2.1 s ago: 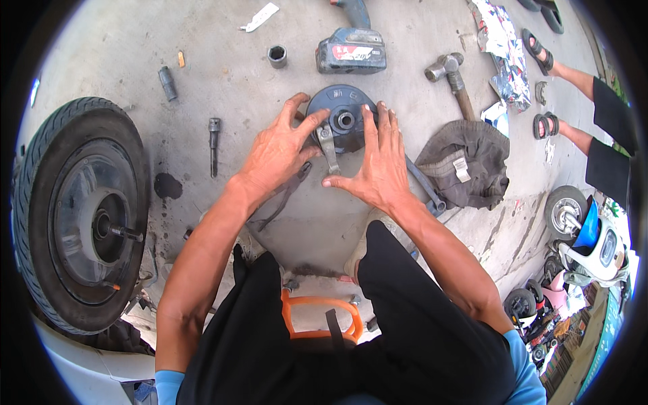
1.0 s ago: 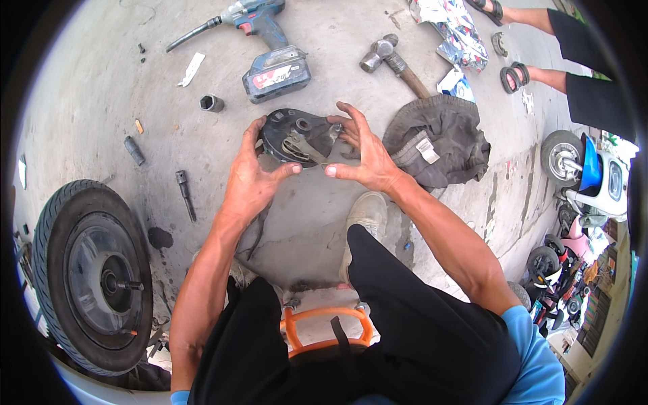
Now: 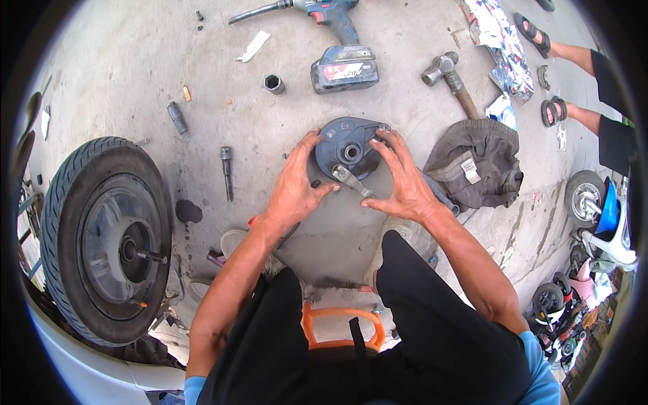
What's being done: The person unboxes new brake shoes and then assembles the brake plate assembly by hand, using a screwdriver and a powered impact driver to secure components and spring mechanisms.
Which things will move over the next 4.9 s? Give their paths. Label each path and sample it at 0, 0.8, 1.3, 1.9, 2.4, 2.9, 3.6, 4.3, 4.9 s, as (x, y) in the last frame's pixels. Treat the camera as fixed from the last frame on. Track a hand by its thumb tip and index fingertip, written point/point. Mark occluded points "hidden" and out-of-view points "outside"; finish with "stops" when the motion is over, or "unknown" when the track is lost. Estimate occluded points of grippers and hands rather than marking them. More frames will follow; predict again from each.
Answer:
dark round brake plate with lever arm: (348, 149) (370, 155) (379, 155) (334, 142) (339, 138) (338, 136) (335, 139) (351, 152) (351, 152)
open-end wrench: (435, 189) (435, 189) (420, 177) (409, 169) (423, 183) (394, 179) (397, 178) (429, 126) (426, 146)
small dark bolt: (199, 15) (199, 15) (199, 15) (199, 15) (199, 15) (199, 15) (199, 15) (199, 15) (199, 85)
small dark nut: (199, 27) (199, 27) (199, 27) (199, 27) (199, 27) (199, 27) (199, 27) (199, 27) (199, 92)
left hand: (335, 187)/(318, 133) (353, 200)/(340, 164) (364, 202)/(359, 167) (339, 181)/(316, 145) (343, 181)/(342, 163) (342, 180)/(341, 163) (339, 180)/(337, 162) (227, 71)/(221, 62) (210, 89)/(205, 83)
right hand: (368, 204)/(374, 141) (377, 190)/(413, 123) (382, 187)/(419, 114) (411, 173)/(415, 147) (426, 204)/(432, 196) (405, 200)/(401, 184) (407, 195)/(405, 179) (422, 146)/(420, 119) (415, 151)/(416, 131)

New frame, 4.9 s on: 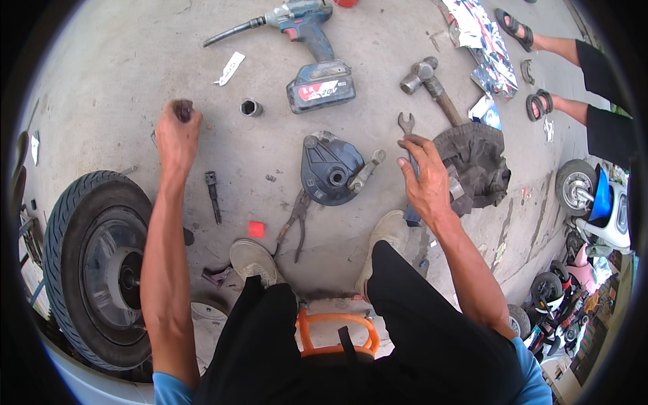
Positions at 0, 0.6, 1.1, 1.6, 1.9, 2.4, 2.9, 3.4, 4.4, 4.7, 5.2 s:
small dark bolt: (183, 108) (354, 251) (365, 230) (365, 196) (364, 193) (361, 194) (358, 193) (363, 190) hidden hidden hidden
small dark nut: (184, 114) (273, 175) (358, 231) (332, 217) (332, 206) (334, 200) hidden hidden hidden hidden hidden
left hand: (195, 110)/(190, 104) (349, 243)/(350, 231) (354, 232)/(353, 222) (334, 217)/(338, 203) (331, 205)/(335, 196) (332, 199)/(331, 189) (335, 183)/(339, 173) (342, 184)/(348, 173) stops
right hand: (403, 164)/(403, 143) (356, 229)/(347, 223) (365, 213)/(357, 213) (367, 193)/(365, 187) (368, 185)/(364, 188) (364, 188)/(359, 193) (360, 186)/(356, 194) (356, 189)/(356, 196) (357, 193)/(365, 189) stops

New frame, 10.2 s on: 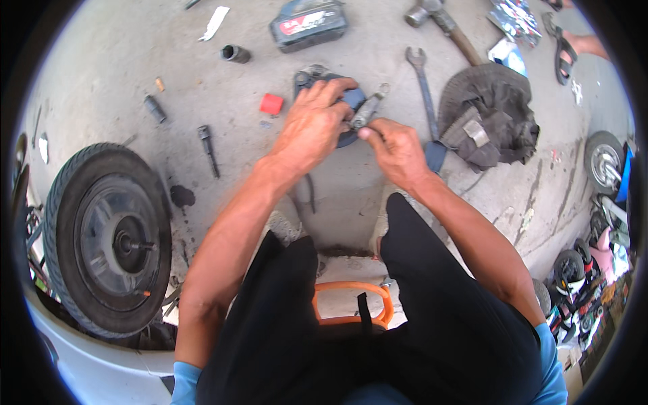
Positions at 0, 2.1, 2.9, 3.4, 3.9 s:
dark grey cloth rag: (488, 114) (488, 110) (487, 127) (492, 127) (492, 127)
left hand: (341, 126)/(344, 117) (229, 171)/(217, 156) (219, 231)/(206, 222) (224, 249)/(210, 240) (274, 303)/(269, 296)
right hand: (359, 135)/(369, 132) (474, 132)/(491, 116) (486, 169)/(493, 158) (404, 261)/(406, 250) (414, 254)/(415, 245)

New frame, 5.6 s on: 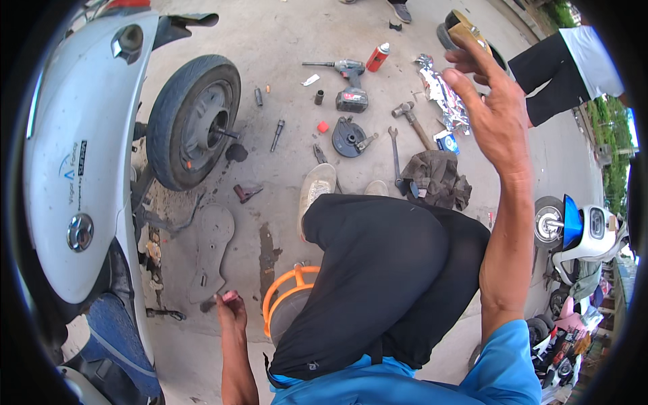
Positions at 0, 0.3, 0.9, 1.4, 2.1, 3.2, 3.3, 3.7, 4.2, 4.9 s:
cordless impact driver: (352, 81) (352, 81) (352, 81) (352, 81) (352, 81) (422, 118) (434, 141) (422, 206) (406, 206) (405, 211)
dark grey cloth rag: (437, 179) (437, 179) (437, 186) (438, 193) (441, 180) stops
left hand: (213, 293)/(224, 292) (235, 302)/(239, 302) (281, 180)/(265, 159) (270, 170)/(262, 155) (322, 152)/(313, 147) (314, 132)/(306, 123) (321, 154)/(312, 143) (346, 199)/(332, 183) (340, 192)/(336, 176) (324, 171)/(321, 158)
right hand: (447, 75)/(457, 44) (473, 155)/(482, 140) (428, 185)/(441, 168) (433, 189)/(436, 188) (389, 112)/(393, 109) (424, 107)/(421, 115) (437, 131)/(432, 137) (424, 198)/(423, 199) (408, 195)/(404, 197) (407, 199)/(401, 201)

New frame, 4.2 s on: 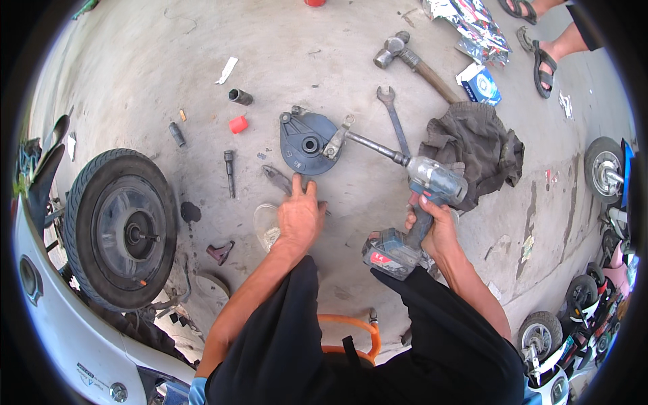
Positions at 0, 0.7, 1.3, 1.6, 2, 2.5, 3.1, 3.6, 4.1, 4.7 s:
cordless impact driver: (421, 215) (422, 218) (427, 217) (423, 222) (419, 221) (416, 220) (408, 215) stops
metal pliers: (282, 182) (282, 165) (297, 185) (305, 169) (304, 162) (305, 151) (306, 151) (306, 150) (309, 149) (312, 148)
left hand: (324, 207)/(311, 187) (293, 187)/(282, 170) (287, 224)/(300, 200) (292, 203)/(306, 183) (277, 190)/(290, 173) (271, 160)/(286, 156) (277, 157)/(292, 159) (277, 155)/(293, 160) (282, 152)/(294, 156) (285, 151)/(296, 156)
right hand: (424, 197)/(418, 196) (423, 199)/(416, 198) (431, 196)/(417, 194) (426, 203)/(412, 199) (423, 204)/(413, 202) (418, 205)/(410, 203) (408, 198)/(399, 197) (402, 196)/(393, 193) (397, 201)/(395, 198) (395, 200)/(393, 196)

